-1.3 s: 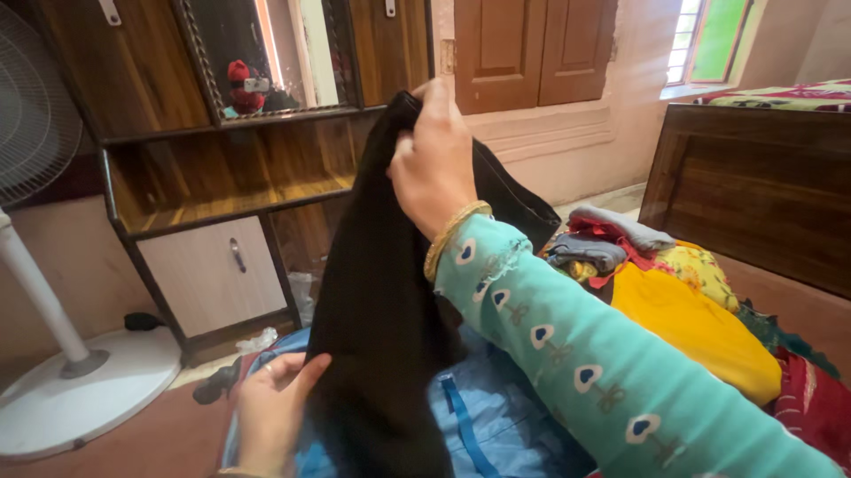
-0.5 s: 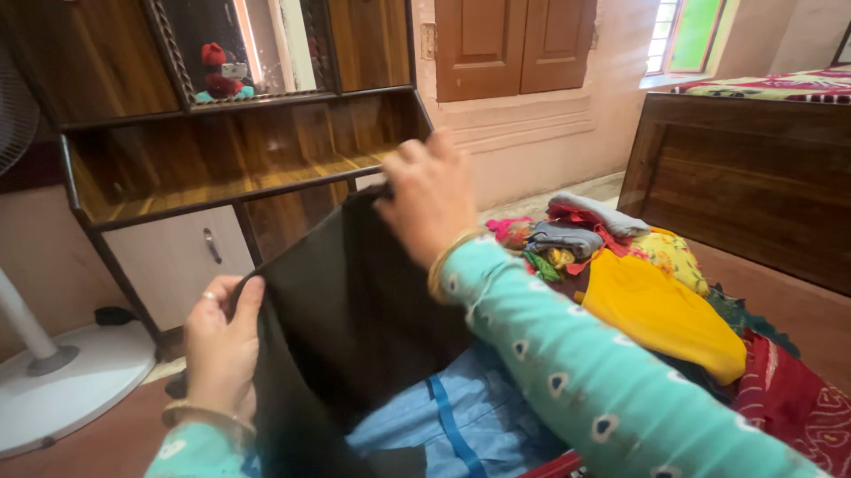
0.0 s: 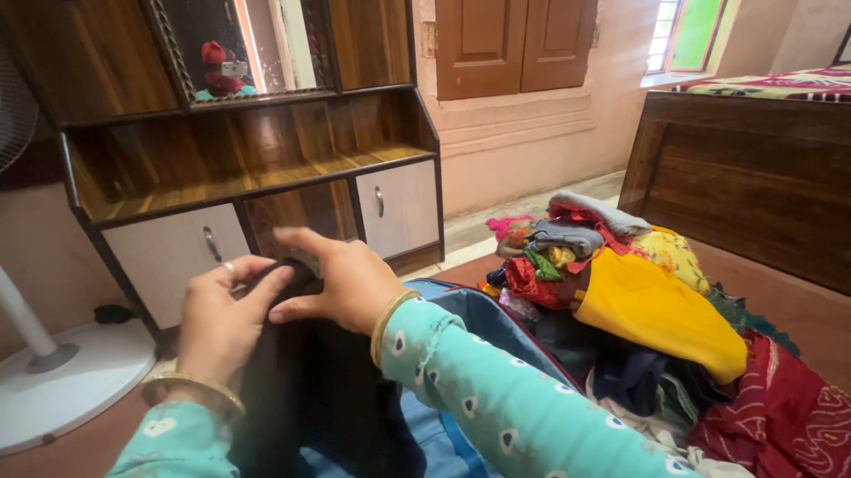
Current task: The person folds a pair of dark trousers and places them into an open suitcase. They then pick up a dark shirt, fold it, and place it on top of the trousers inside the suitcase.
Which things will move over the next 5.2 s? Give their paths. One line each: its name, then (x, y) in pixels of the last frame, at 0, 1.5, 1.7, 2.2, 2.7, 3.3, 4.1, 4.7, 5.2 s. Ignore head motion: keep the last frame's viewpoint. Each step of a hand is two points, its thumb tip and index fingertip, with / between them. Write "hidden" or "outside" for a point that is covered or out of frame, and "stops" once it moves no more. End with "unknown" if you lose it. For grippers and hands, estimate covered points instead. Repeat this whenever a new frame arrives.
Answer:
dark trousers: (319, 378) (379, 275) (380, 290) (350, 292) (342, 373) (335, 382) (343, 323) (340, 312) (330, 378)
left hand: (284, 272)/(284, 273) (349, 252)/(338, 247) (352, 292)/(338, 286) (257, 316)/(254, 304) (270, 292)/(262, 293) (297, 286)/(298, 289) (279, 342)/(275, 338) (261, 294)/(245, 292) (297, 275)/(298, 243)
right hand: (273, 318)/(283, 239) (368, 90)/(370, 64) (378, 90)/(377, 63) (424, 150)/(424, 129) (317, 298)/(304, 257) (303, 316)/(310, 283) (381, 190)/(388, 175) (394, 236)/(382, 203) (317, 308)/(318, 275)

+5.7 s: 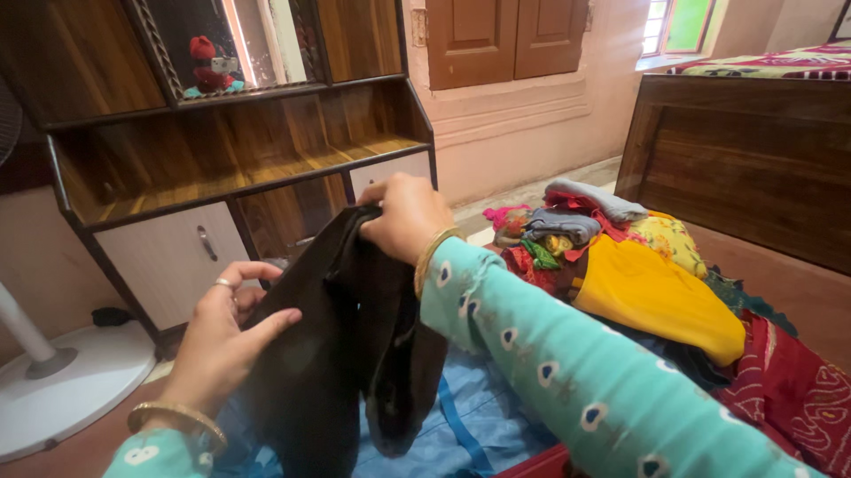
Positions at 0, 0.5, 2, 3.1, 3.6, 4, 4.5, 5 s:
dark trousers: (339, 339) (352, 318) (343, 334) (331, 433) (335, 459) (369, 437) (358, 430) (354, 443)
left hand: (295, 315)/(279, 289) (290, 349)/(281, 335) (130, 383)/(130, 380) (220, 331)/(192, 331) (257, 387)/(235, 395) (316, 413)/(275, 416) (305, 409)/(274, 415) (294, 416)/(267, 424)
right hand: (367, 230)/(362, 203) (424, 181)/(424, 158) (432, 239)/(421, 224) (397, 332)/(402, 325) (337, 434)/(336, 427) outside outside (381, 439)/(393, 414)

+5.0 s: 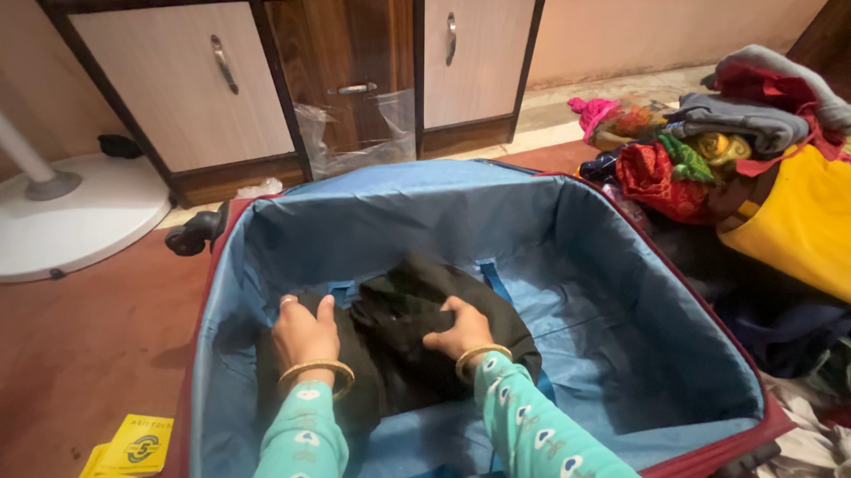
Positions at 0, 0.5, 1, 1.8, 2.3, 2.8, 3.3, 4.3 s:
dark trousers: (396, 339) (392, 337) (395, 333) (400, 370) (400, 352) (402, 350) (410, 350) (394, 345)
left hand: (329, 298)/(296, 300) (352, 330)/(326, 320) (350, 333)/(330, 314) (386, 333)/(384, 306) (377, 311)/(373, 261) (377, 309)/(383, 286) (389, 309)/(396, 278) (380, 294)/(363, 298)
right hand: (425, 338)/(442, 313) (393, 382)/(401, 343) (396, 346)/(399, 347) (389, 354)/(397, 305) (408, 335)/(411, 320) (420, 279)/(413, 288) (400, 290)/(392, 289) (390, 300)/(410, 316)

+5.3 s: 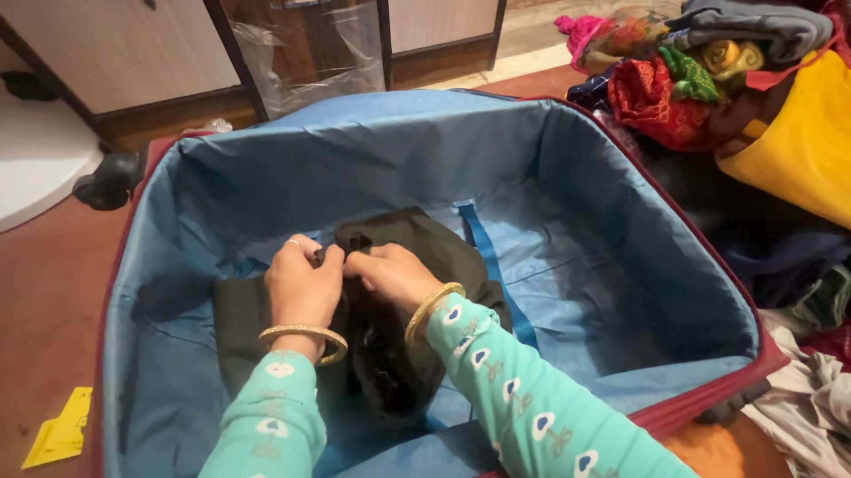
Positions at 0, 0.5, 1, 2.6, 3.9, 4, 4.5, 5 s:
dark trousers: (366, 308) (361, 299) (366, 300) (360, 286) (396, 37) (405, 44) (355, 133) (407, 189)
left hand: (336, 249)/(321, 260) (336, 233)/(326, 251) (322, 235)/(329, 251) (346, 256)/(340, 229) (327, 258)/(271, 222) (359, 260)/(307, 224) (337, 329)/(301, 334) (266, 283)/(221, 274)
right hand: (347, 264)/(366, 285) (361, 251)/(367, 225) (351, 251)/(356, 245) (364, 254)/(365, 214) outside outside outside (585, 38)/(603, 16)

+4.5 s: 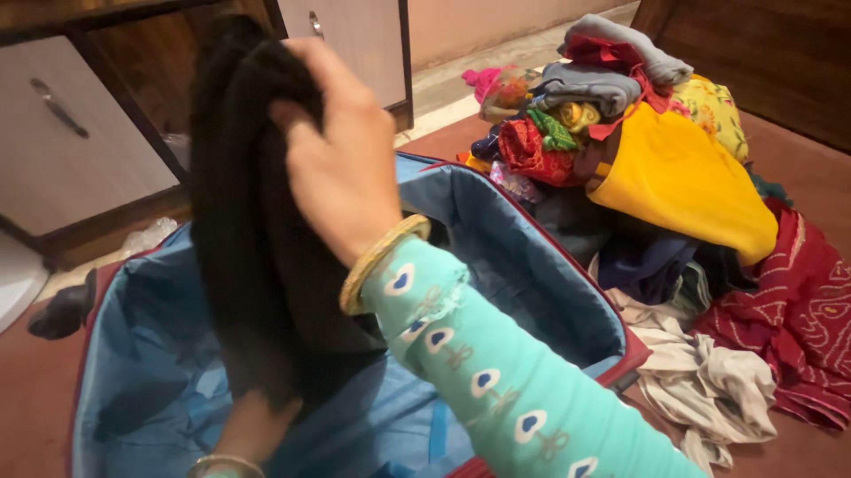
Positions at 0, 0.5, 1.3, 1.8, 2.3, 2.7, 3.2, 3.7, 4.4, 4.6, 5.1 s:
dark trousers: (273, 232) (329, 267) (326, 336) (349, 360) (346, 360) (339, 365) (331, 371) (341, 374) (381, 331) stops
left hand: (296, 400)/(262, 411) (217, 372)/(172, 373) (187, 313)/(156, 300) (317, 347)/(288, 312) (311, 393)/(274, 371) (219, 435)/(177, 453) (191, 437)/(166, 450) (217, 428)/(178, 449) (304, 340)/(302, 337) (306, 367)/(275, 369) (323, 374)/(299, 387)
right hand: (281, 98)/(280, 50) (442, 133)/(452, 114) (440, 196)/(438, 168) (341, 331)/(339, 277) (365, 360)/(372, 309) (417, 305)/(444, 282) (469, 282)/(478, 269) (368, 372)/(365, 313) (356, 354)/(367, 321) (362, 346)/(367, 327) (380, 341)/(393, 298)

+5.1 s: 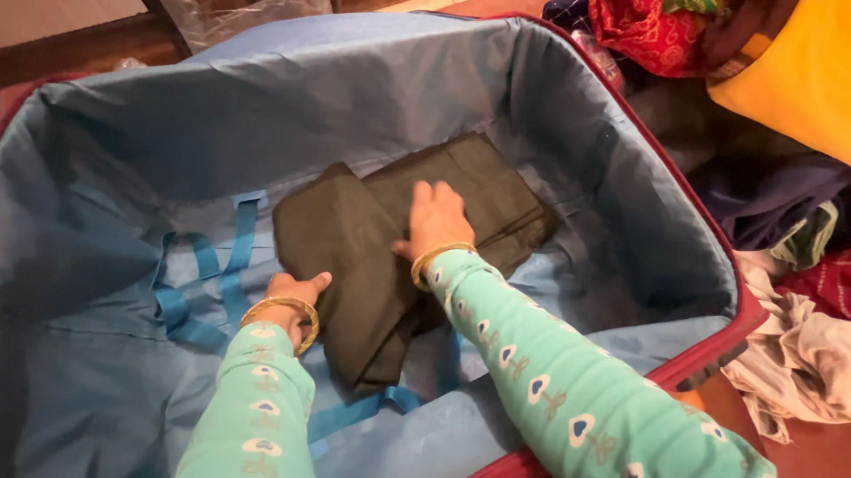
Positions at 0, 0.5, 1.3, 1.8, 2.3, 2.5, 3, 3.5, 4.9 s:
dark trousers: (396, 242) (401, 241) (427, 241) (423, 241) (412, 234) (392, 239) (364, 254) (316, 275) (337, 264)
left hand: (326, 275)/(298, 284) (336, 281)/(313, 289) (405, 229)/(386, 186) (391, 251)/(361, 247) (384, 244)/(348, 248) (352, 242)/(314, 248) (300, 214)/(279, 217) (220, 284)/(191, 303) (249, 293)/(202, 303)
right hand: (397, 248)/(419, 199) (333, 292)/(349, 226) (403, 218)/(404, 223) (451, 213)/(476, 191) (444, 200)/(466, 180) (422, 207)/(444, 191) (353, 215)/(338, 220) (414, 198)/(430, 174) (300, 245)/(331, 217)

